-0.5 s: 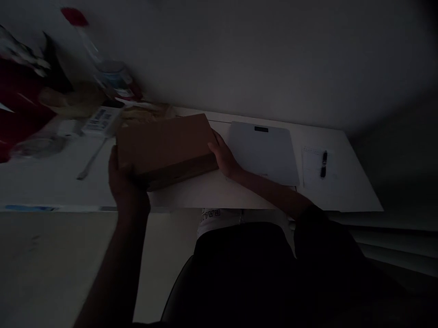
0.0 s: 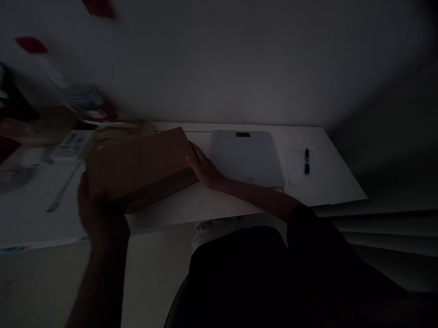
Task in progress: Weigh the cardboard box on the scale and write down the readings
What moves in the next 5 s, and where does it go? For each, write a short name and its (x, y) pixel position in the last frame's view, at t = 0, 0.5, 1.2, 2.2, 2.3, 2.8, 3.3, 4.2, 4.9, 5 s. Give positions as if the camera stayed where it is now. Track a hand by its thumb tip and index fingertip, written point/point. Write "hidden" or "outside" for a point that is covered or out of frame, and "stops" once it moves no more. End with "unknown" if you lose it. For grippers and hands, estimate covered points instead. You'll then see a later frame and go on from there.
brown cardboard box: (140, 169) (150, 168) stops
black pen: (307, 161) (307, 161) (305, 162) (333, 147) (332, 146) (327, 146) (329, 145) (328, 151) (310, 162) (310, 161)
left hand: (109, 190)/(88, 167) (228, 182)/(241, 174) (325, 195)/(326, 195) (321, 192)/(321, 194) stops
right hand: (182, 152)/(184, 141) (248, 157)/(240, 158) (312, 158)/(303, 154) (314, 142)/(312, 149) (311, 144)/(314, 151) (309, 144)/(313, 151) (311, 143)/(315, 151) (313, 142)/(314, 147) (310, 150)/(301, 149) (310, 150)/(301, 149)

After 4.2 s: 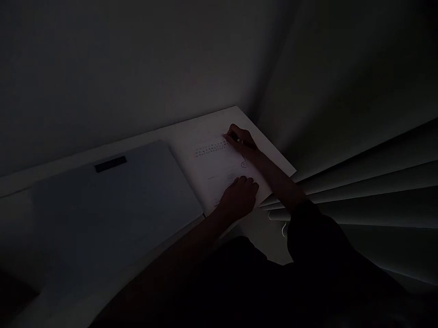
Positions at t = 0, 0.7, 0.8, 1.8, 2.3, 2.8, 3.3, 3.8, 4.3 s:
brown cardboard box: outside outside outside outside outside outside outside outside (55, 204)
black pen: (241, 142) (232, 159) (232, 158) (227, 156) stops
right hand: (223, 135)/(230, 138) (228, 142)/(221, 143) (228, 142)/(220, 143) (225, 133)/(213, 127) outside outside outside unknown

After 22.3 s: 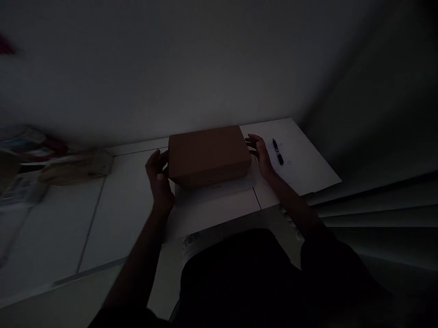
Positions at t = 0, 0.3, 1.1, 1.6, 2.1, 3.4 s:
brown cardboard box: (209, 156) (210, 156) (209, 156) (202, 155) (148, 163) (89, 211)
left hand: (159, 175)/(157, 153) (174, 178)/(163, 154) (176, 177)/(161, 152) (161, 178)/(153, 151) (92, 206)/(68, 172) (22, 272)/(1, 245)
right hand: (257, 140)/(247, 137) (248, 152)/(240, 134) (245, 153)/(237, 136) (236, 152)/(235, 130) (191, 152)/(194, 124) (125, 189)/(130, 161)

